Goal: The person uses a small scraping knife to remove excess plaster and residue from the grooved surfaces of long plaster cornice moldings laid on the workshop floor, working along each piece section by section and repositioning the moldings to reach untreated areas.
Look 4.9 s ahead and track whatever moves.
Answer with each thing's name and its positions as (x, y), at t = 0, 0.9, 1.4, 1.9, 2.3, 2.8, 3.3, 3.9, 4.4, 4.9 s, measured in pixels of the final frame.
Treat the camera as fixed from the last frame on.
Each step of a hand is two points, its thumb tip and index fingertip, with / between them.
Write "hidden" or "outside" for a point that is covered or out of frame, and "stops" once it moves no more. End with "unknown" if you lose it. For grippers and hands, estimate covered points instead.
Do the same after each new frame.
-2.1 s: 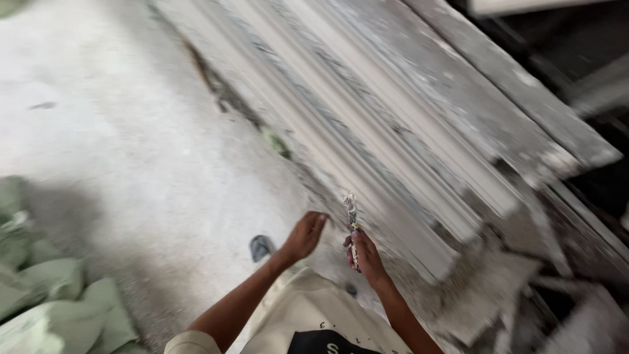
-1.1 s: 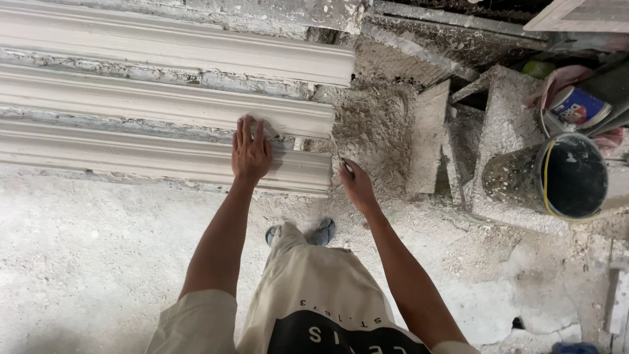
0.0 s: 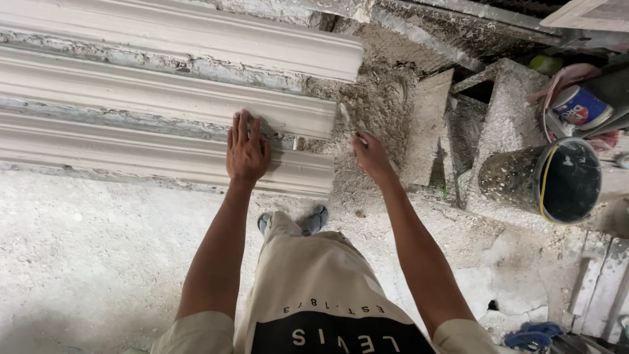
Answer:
small scraping knife with purple handle: (353, 129) (338, 222) (339, 234) (328, 203) (332, 187) (344, 190) (344, 187) (340, 189) (357, 171) (25, 235)
left hand: (264, 135)/(258, 110) (260, 134)/(255, 108) (257, 133)/(251, 105) (253, 132)/(249, 106) (251, 133)/(248, 108) (251, 133)/(247, 107) (251, 134)/(247, 108) (252, 134)/(247, 108) (262, 152)/(256, 132) (24, 236)/(43, 236)
right hand: (353, 137)/(351, 132) (340, 238)/(341, 226) (335, 239)/(337, 229) (330, 215)/(332, 206) (331, 200)/(332, 193) (345, 203)/(346, 195) (347, 193)/(342, 185) (339, 193)/(334, 203) (337, 190)/(347, 181) (77, 264)/(68, 241)

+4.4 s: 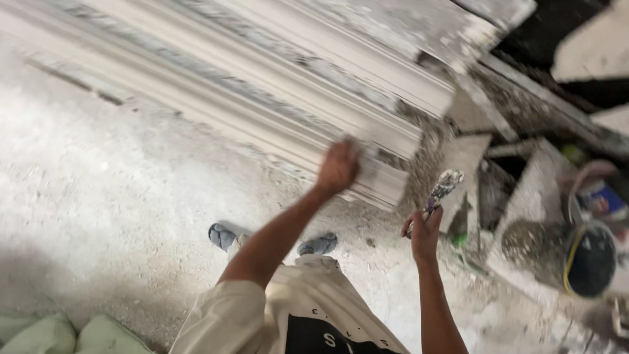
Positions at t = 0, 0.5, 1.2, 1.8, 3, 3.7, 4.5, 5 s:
small scraping knife with purple handle: (435, 199) (119, 176) outside outside outside outside outside outside
left hand: (362, 160)/(363, 142) (122, 177)/(132, 183) outside outside outside outside outside outside
right hand: (413, 211)/(421, 206) (157, 218)/(151, 194) outside/(1, 95) outside outside outside outside outside

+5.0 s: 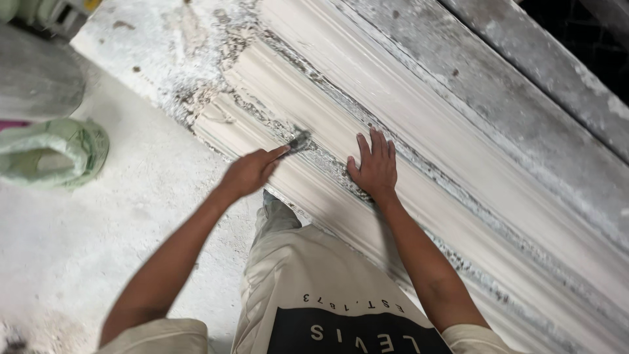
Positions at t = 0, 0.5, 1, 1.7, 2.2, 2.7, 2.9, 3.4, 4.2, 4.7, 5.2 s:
small scraping knife with purple handle: (290, 148) (300, 152) (336, 178) (382, 215) (419, 238) (511, 310) (467, 274) (551, 345) (558, 349) (529, 331) outside
left hand: (274, 167)/(282, 152) (282, 161)/(294, 158) (324, 183)/(331, 185) (366, 219)/(374, 220) (405, 245)/(411, 241) (499, 319)/(490, 310) (456, 279)/(454, 274) outside/(538, 349) outside/(537, 349) (514, 339)/(516, 332) outside
right hand: (351, 157)/(361, 134) (378, 220)/(395, 209) (373, 251)/(419, 259) (373, 251)/(417, 259) (465, 316)/(510, 330) (477, 334)/(514, 343) (496, 342)/outside (488, 339)/outside (478, 346)/(502, 351) outside outside

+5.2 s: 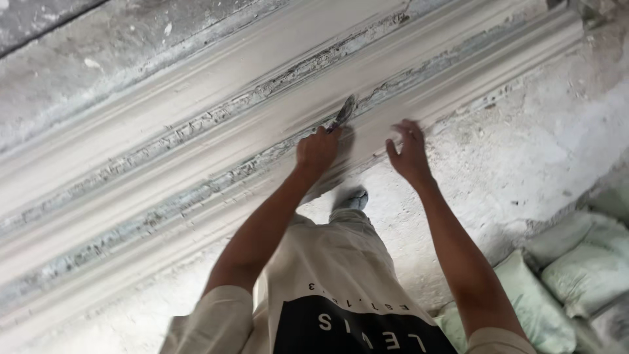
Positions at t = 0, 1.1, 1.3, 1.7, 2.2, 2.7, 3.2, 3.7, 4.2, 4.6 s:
small scraping knife with purple handle: (339, 119) (363, 109) (374, 104) (387, 93) (397, 87) (436, 67) (398, 86) (459, 54) (502, 36) (518, 24)
left hand: (335, 135)/(341, 127) (357, 127)/(362, 119) (366, 121)/(369, 114) (385, 109)/(387, 103) (398, 102)/(397, 92) (433, 83)/(432, 78) (403, 100)/(401, 92) (462, 69)/(460, 66) (497, 58)/(494, 53) (518, 44)/(512, 43)
right hand: (384, 133)/(393, 114) (435, 103)/(472, 69) (437, 108)/(468, 75) (500, 56)/(511, 38) (531, 10)/outside (529, 16)/outside (528, 17)/outside (536, 10)/outside (537, 12)/outside (539, 10)/outside

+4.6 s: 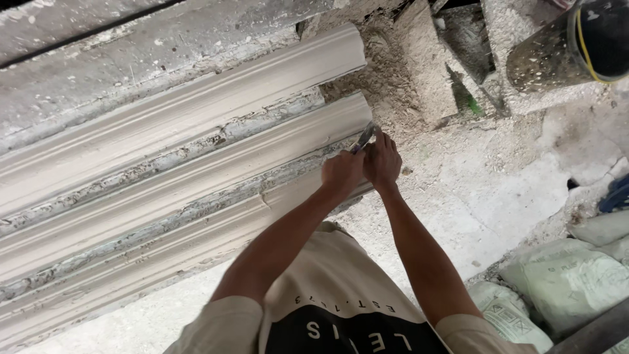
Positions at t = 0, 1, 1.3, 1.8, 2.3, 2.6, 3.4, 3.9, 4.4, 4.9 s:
small scraping knife with purple handle: (360, 144) (212, 257) (119, 327) outside outside outside outside outside outside outside
left hand: (357, 164)/(356, 159) (219, 267)/(201, 255) (125, 327)/(105, 322) outside outside outside outside outside outside outside
right hand: (366, 140)/(377, 116) (304, 167)/(300, 156) (173, 253)/(159, 251) (53, 344)/(51, 340) outside outside outside outside outside outside

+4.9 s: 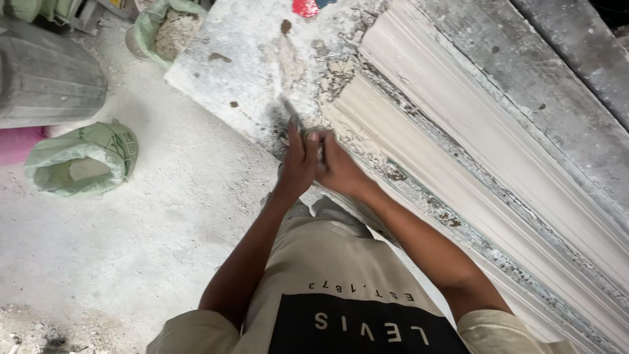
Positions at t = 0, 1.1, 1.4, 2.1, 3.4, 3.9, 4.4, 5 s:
small scraping knife with purple handle: (298, 126) (250, 156) (257, 161) (337, 148) (437, 224) (513, 279) (553, 309) (591, 345)
left hand: (312, 136)/(293, 118) (254, 158)/(259, 161) (267, 156)/(264, 172) (317, 154)/(330, 138) (430, 219)/(436, 214) (505, 277)/(510, 272) (547, 308)/(549, 301) (583, 336)/(582, 333)
right hand: (312, 158)/(315, 129) (358, 178)/(354, 173) (368, 186)/(364, 180) (430, 248)/(474, 276) (408, 247)/(440, 266) (518, 331)/(532, 335) (519, 321)/(542, 340) outside

